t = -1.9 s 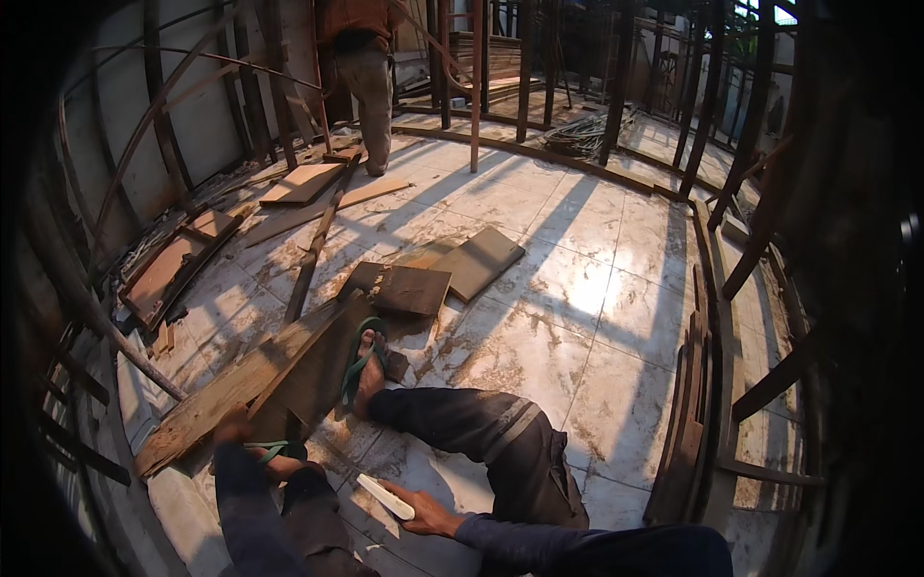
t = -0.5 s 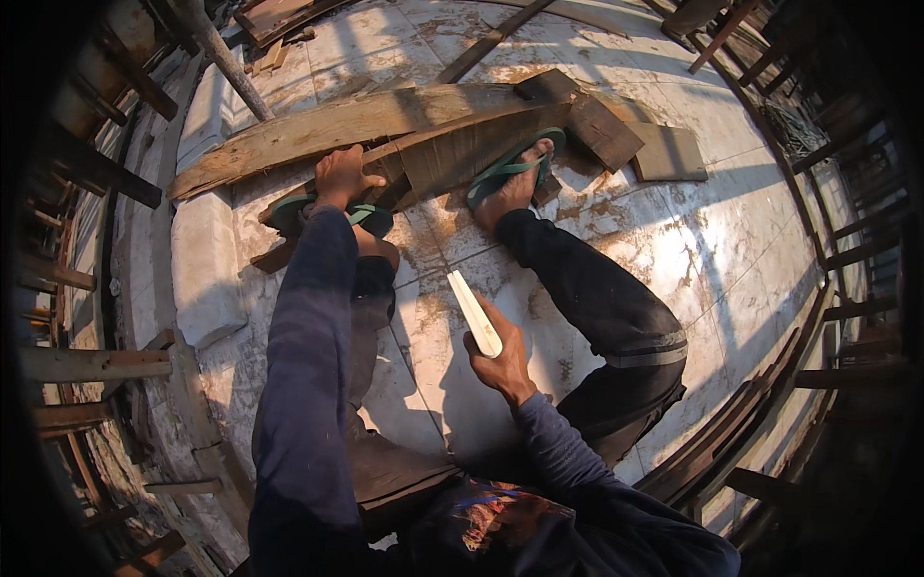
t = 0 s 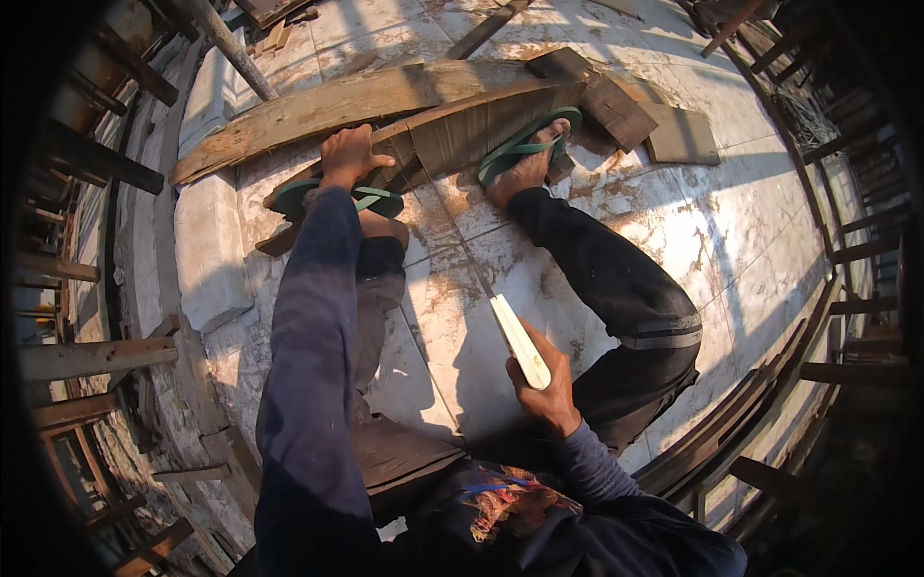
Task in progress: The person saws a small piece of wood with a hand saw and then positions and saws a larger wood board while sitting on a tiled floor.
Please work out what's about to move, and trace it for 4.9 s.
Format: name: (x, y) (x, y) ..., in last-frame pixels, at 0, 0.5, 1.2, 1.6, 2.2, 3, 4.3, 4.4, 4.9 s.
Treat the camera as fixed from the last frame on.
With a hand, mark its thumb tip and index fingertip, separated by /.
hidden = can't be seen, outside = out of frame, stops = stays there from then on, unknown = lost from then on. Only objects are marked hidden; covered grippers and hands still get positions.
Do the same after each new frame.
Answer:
hand saw with white handle: (484, 281) (505, 300) (507, 336) (523, 361) (500, 308) (494, 329) (498, 296) (485, 298) (502, 340)
wide wooden board, dark on one side: (455, 136) (469, 147) (466, 195) (463, 189) (474, 186) (457, 188) (475, 184) (460, 187) (451, 192)
left hand: (397, 163)/(368, 144) (401, 182)/(378, 152) (408, 230)/(390, 190) (399, 216)/(379, 183) (414, 213)/(397, 183) (394, 218)/(381, 187) (413, 208)/(402, 181) (400, 210)/(388, 182) (396, 217)/(379, 195)
right hand: (520, 358)/(519, 312) (553, 398)/(550, 351) (542, 413)/(543, 371) (556, 427)/(554, 387) (533, 386)/(532, 345) (535, 411)/(532, 370) (523, 362)/(526, 327) (512, 366)/(514, 330) (538, 414)/(534, 371)

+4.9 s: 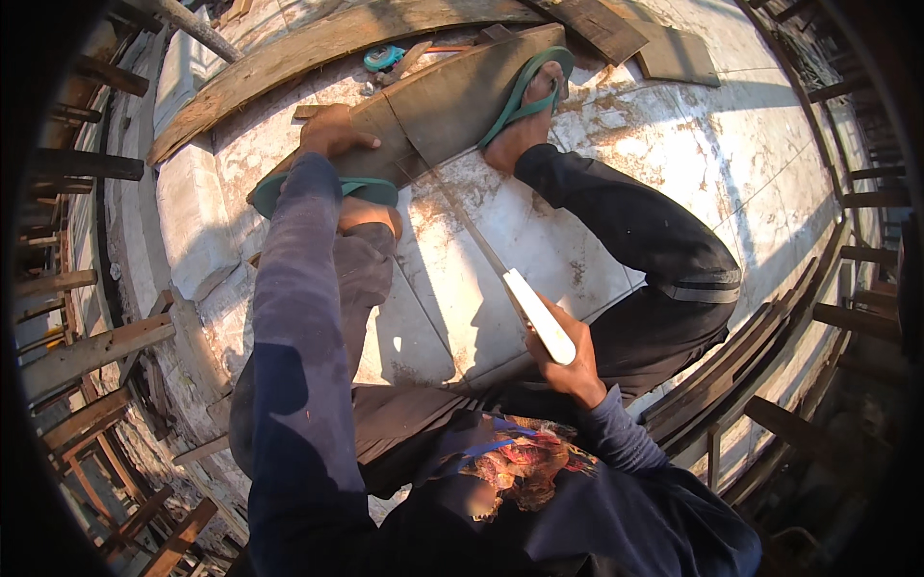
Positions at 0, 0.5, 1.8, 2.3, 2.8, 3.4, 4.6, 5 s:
hand saw with white handle: (495, 260) (523, 303) (528, 308) (510, 289) (495, 232) (496, 257) (495, 235) (495, 229)
wide wooden board, dark on one side: (433, 113) (438, 108) (435, 107) (437, 109) (460, 104) (438, 108) (458, 104) (479, 106)
left hand: (375, 144)/(358, 125) (376, 141)/(360, 120) (375, 142)/(355, 124) (370, 140)/(357, 121) (402, 135)/(378, 113) (378, 138)/(352, 118) (396, 133)/(374, 112) (398, 146)/(380, 117)
right hand: (540, 341)/(532, 292) (566, 385)/(563, 337) (569, 382)/(565, 337) (553, 369)/(545, 322) (531, 309)/(528, 262) (538, 337)/(535, 295) (524, 315)/(524, 269) (520, 303)/(519, 254)

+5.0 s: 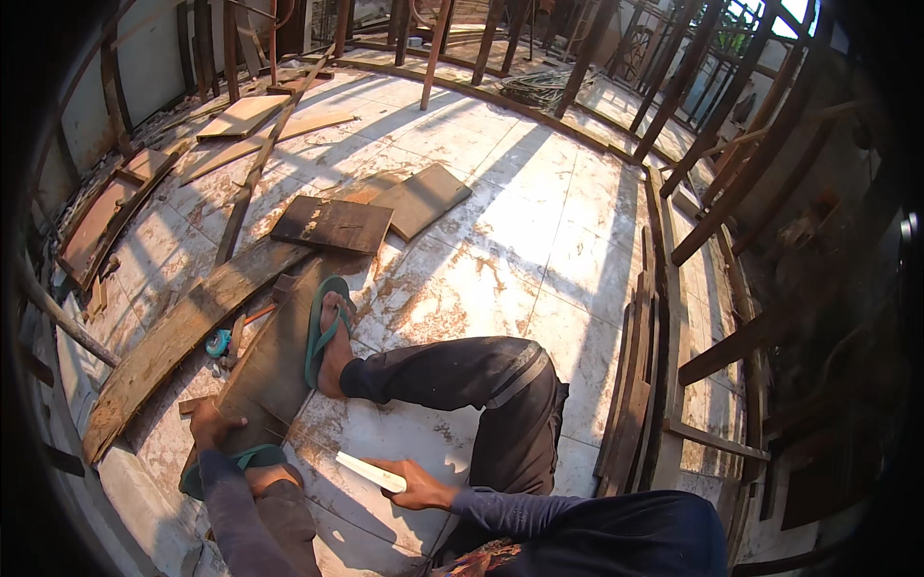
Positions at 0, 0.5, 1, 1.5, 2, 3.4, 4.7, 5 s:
hand saw with white handle: (335, 454) (353, 482) (376, 499) (366, 490) (362, 475) (396, 331) (322, 373) (330, 382)
wide wooden board, dark on one side: (277, 361) (249, 367) (243, 368) (246, 367) (261, 365) (248, 353) (264, 340) (281, 320)
left hand: (241, 424)/(218, 405) (218, 430)/(195, 411) (213, 429)/(187, 410) (215, 423)/(190, 410) (230, 417)/(205, 403) (207, 371)/(197, 366) (232, 390)/(206, 369) (243, 390)/(209, 357)
right hand: (391, 492)/(364, 460) (428, 524)/(392, 488) (452, 538)/(416, 503) (448, 530)/(411, 497) (448, 520)/(408, 484) (493, 425)/(490, 386) (411, 446)/(398, 406) (405, 449)/(394, 409)

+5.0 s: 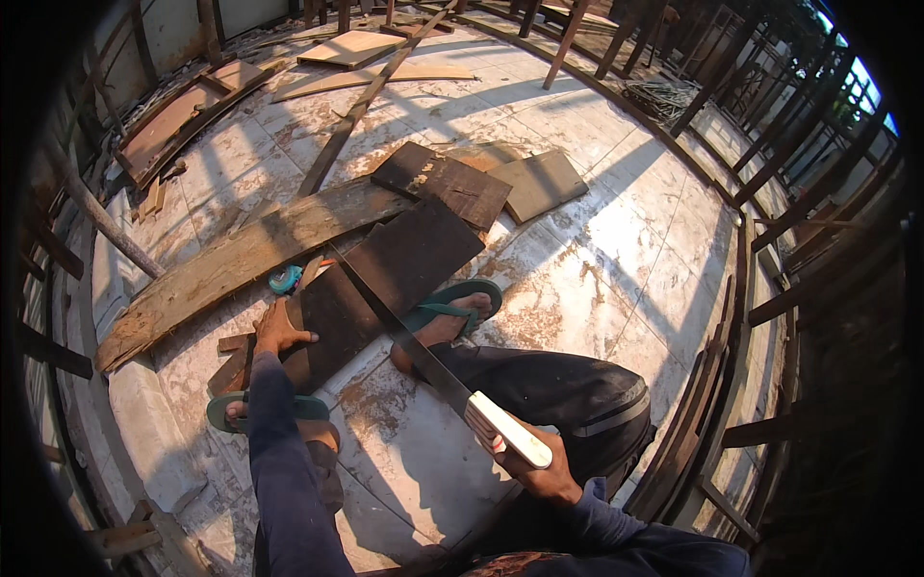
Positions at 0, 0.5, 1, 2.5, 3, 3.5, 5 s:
hand saw with white handle: (436, 372) (436, 393) (425, 398) (408, 438) (423, 449) (431, 455) (383, 411)
wide wooden board, dark on one side: (372, 281) (341, 281) (334, 309) (332, 321) (337, 322) (332, 309) (340, 308)
left hand: (312, 342)/(281, 299) (264, 319)/(241, 282) (275, 335)/(253, 320) (286, 313)/(263, 323) (282, 345)/(260, 337) (283, 356)/(248, 335) (295, 353)/(267, 334)
right hand: (497, 457)/(496, 415) (478, 464)/(477, 416) (484, 481)/(481, 437) (478, 501)/(467, 464) (483, 503)/(465, 469) (480, 497)/(464, 459) (438, 465)/(421, 422)

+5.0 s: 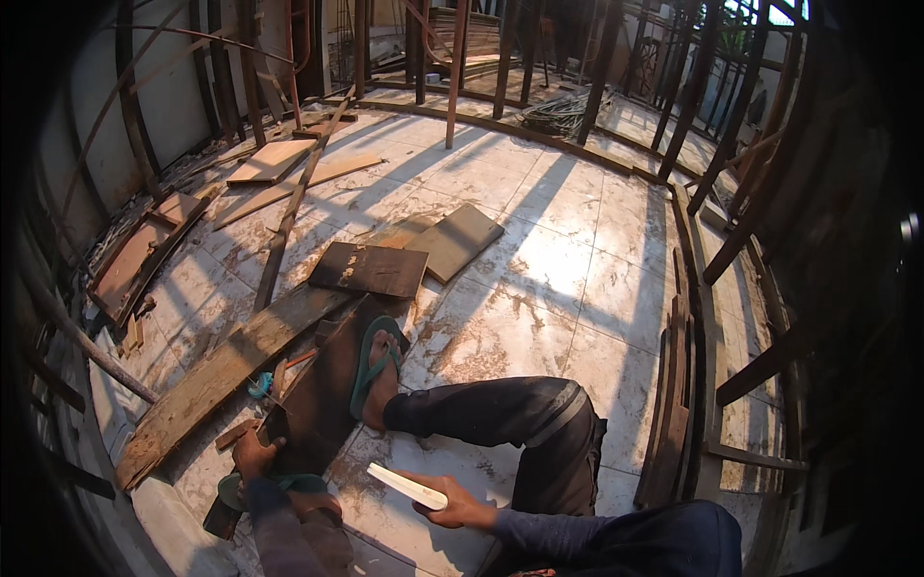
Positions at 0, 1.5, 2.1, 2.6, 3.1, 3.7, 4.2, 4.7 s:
hand saw with white handle: (364, 464) (314, 400) (321, 434) (333, 448) (357, 456) (410, 484) (376, 433) (405, 393)
wide wooden board, dark on one side: (321, 392) (340, 375) (325, 393) (323, 399) (326, 396) (332, 390) (337, 364) (337, 364)
dark wooden offcut with jagged end: hidden hidden hidden hidden hidden (273, 474) (277, 462) (153, 489)
left hand: (292, 437)/(265, 427) (302, 434)/(271, 417) (290, 444)/(258, 422) (291, 445)/(264, 433) (291, 448)/(264, 439) (290, 452)/(262, 439) (286, 454)/(265, 431) (132, 478)/(119, 462)
right hand: (426, 502)/(398, 467) (375, 458)/(357, 428) (380, 478)/(358, 447) (398, 487)/(374, 455) (417, 497)/(393, 467) (479, 527)/(447, 499) (454, 477)/(436, 446) (486, 457)/(482, 451)

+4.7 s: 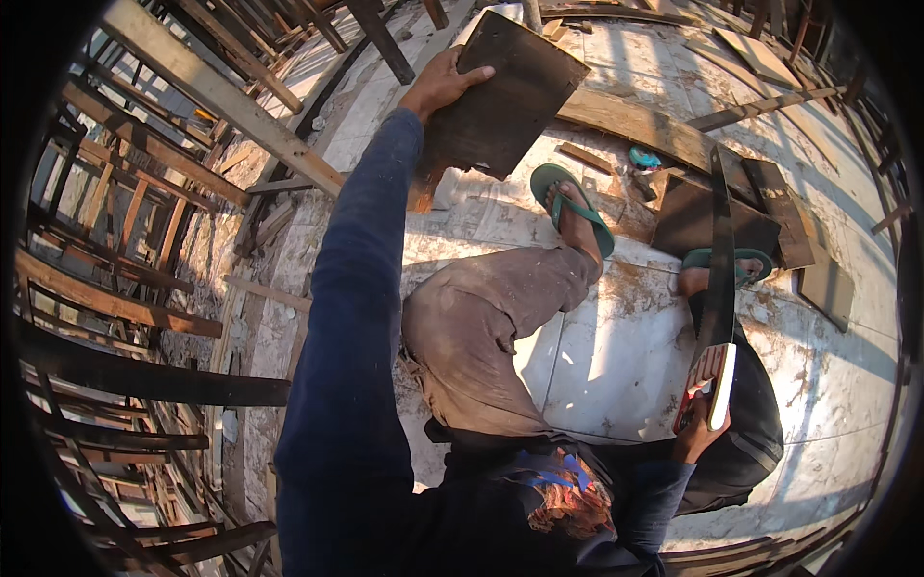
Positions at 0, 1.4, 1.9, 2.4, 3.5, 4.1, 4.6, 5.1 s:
hand saw with white handle: (719, 296) (757, 263) (827, 413) (775, 382) (760, 395) stops
wide wooden board, dark on one side: (705, 224) (705, 224) (705, 224) (705, 224) (713, 230) (737, 182) (704, 193) (749, 206)
dark wooden offcut with jagged end: (498, 98) (363, 514) hidden hidden hidden hidden hidden hidden
left hand: (490, 75)/(483, 60) (301, 387)/(281, 364) (474, 209)/(483, 165) (490, 196)/(504, 157) (679, 282)/(708, 239) (713, 185)/(724, 177) (700, 158)/(706, 157) (687, 116)/(702, 98)
right hand: (698, 396)/(702, 390) (746, 379)/(745, 380) (786, 461)/(813, 452) (682, 460)/(702, 446) (671, 444)/(685, 441) (696, 492)/(703, 502) (730, 256)/(734, 255) (782, 270)/(768, 269)

